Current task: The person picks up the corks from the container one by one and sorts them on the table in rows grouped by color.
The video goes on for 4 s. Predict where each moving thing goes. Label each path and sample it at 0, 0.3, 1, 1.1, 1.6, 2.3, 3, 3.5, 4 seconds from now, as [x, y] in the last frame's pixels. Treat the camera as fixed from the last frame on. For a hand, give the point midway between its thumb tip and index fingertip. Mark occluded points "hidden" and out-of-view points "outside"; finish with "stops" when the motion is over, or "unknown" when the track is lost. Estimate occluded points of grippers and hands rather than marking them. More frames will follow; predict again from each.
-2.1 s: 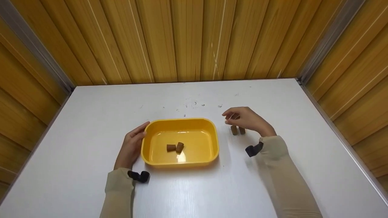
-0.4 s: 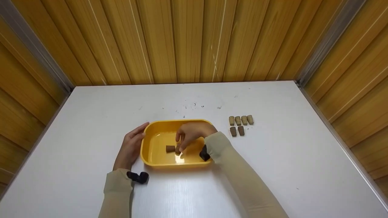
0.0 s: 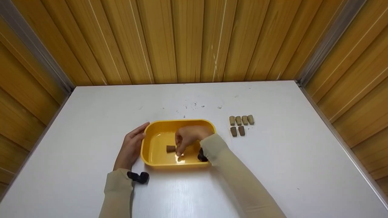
dark brown cork: [179, 150] [179, 149] [179, 146] [179, 145] [182, 137] [199, 125] [224, 122] [239, 124] [246, 127]
right hand: [182, 153] [181, 153] [183, 149] [184, 149] [187, 141] [203, 129] [228, 125] [242, 127] [249, 129]

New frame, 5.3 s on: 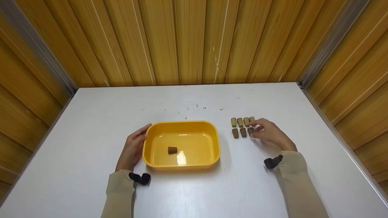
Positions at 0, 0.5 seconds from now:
right hand: [254, 132] [241, 125]

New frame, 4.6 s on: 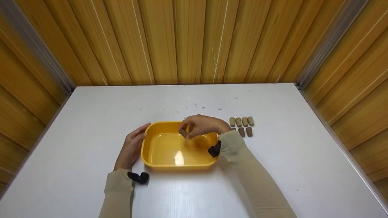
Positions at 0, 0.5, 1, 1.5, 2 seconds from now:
dark brown cork: [183, 133] [197, 126] [218, 120] [240, 122] [253, 126]
right hand: [187, 137] [200, 129] [222, 123] [244, 124] [257, 128]

